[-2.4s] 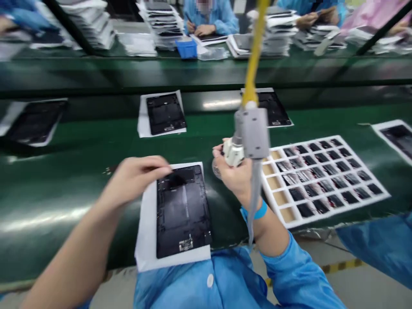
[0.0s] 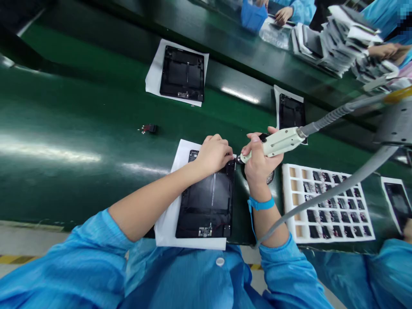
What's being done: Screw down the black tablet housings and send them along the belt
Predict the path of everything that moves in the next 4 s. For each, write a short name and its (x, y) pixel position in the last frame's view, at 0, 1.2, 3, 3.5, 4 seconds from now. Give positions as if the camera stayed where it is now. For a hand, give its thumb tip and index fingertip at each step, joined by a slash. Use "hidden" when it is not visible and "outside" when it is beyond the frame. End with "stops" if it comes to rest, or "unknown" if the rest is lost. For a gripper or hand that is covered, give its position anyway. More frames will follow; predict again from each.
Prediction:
white electric screwdriver: (278, 142) (312, 162) (269, 142) (279, 159) (289, 167)
right hand: (255, 135)/(267, 131) (289, 150)/(300, 147) (242, 136)/(252, 130) (258, 155)/(263, 147) (268, 161)/(276, 154)

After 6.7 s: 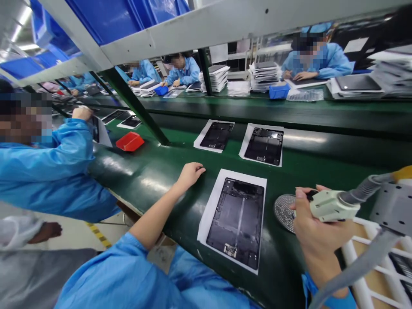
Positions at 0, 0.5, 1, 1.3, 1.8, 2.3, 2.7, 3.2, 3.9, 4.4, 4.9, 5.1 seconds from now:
white electric screwdriver: (332, 206) (331, 206) (331, 206) (349, 203) (331, 196) (328, 197) (336, 201) (336, 189) (297, 167) (297, 167) (292, 167) (343, 185)
small black component: hidden hidden (206, 168) (209, 175) (215, 186) (236, 177) hidden hidden hidden hidden hidden hidden
left hand: (204, 168)/(204, 169) (199, 171)/(200, 173) (208, 168)/(205, 167) (214, 190)/(217, 194) (214, 188)/(218, 187) (237, 176)/(236, 178) (263, 184)/(263, 188) (265, 185)/(265, 188) stops

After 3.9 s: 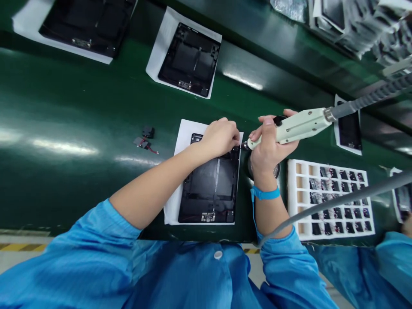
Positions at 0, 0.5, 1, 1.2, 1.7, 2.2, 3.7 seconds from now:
white electric screwdriver: (297, 126) (296, 126) (288, 124) (341, 149) (326, 161) (324, 160) (331, 162)
right hand: (270, 119)/(283, 113) (270, 118)/(280, 113) (266, 116)/(276, 110) (299, 133)/(313, 128) (298, 148)/(315, 144) (294, 148)/(309, 144) (301, 146)/(320, 141)

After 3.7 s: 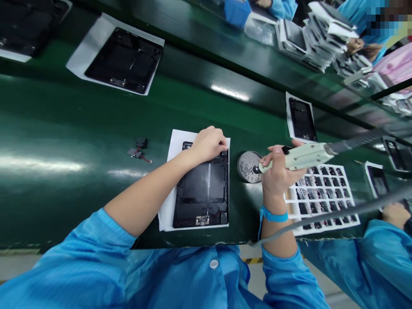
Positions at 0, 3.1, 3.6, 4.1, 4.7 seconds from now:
white electric screwdriver: (304, 157) (257, 153) (267, 155) (293, 158) (296, 161)
black tablet housing on white sheet: (124, 60) hidden hidden (172, 150) (200, 192)
right hand: (278, 146)/(294, 141) (244, 148)/(253, 139) (248, 151)/(259, 141) (273, 150)/(278, 144) (270, 152)/(282, 146)

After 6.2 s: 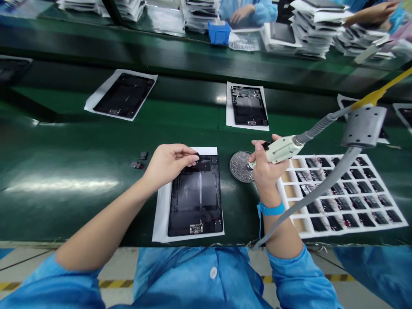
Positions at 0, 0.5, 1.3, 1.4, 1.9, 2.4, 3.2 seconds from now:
white electric screwdriver: (282, 149) (287, 154) (268, 136) (257, 132) (242, 132) (238, 134) (282, 134)
left hand: (201, 158)/(196, 157) (211, 155)/(212, 160) (218, 157)/(215, 160) stops
right hand: (258, 145)/(270, 139) (261, 147)/(275, 140) (239, 132)/(253, 125) (231, 129)/(243, 122) (219, 131)/(231, 125) (213, 133)/(225, 126) (258, 129)/(273, 126)

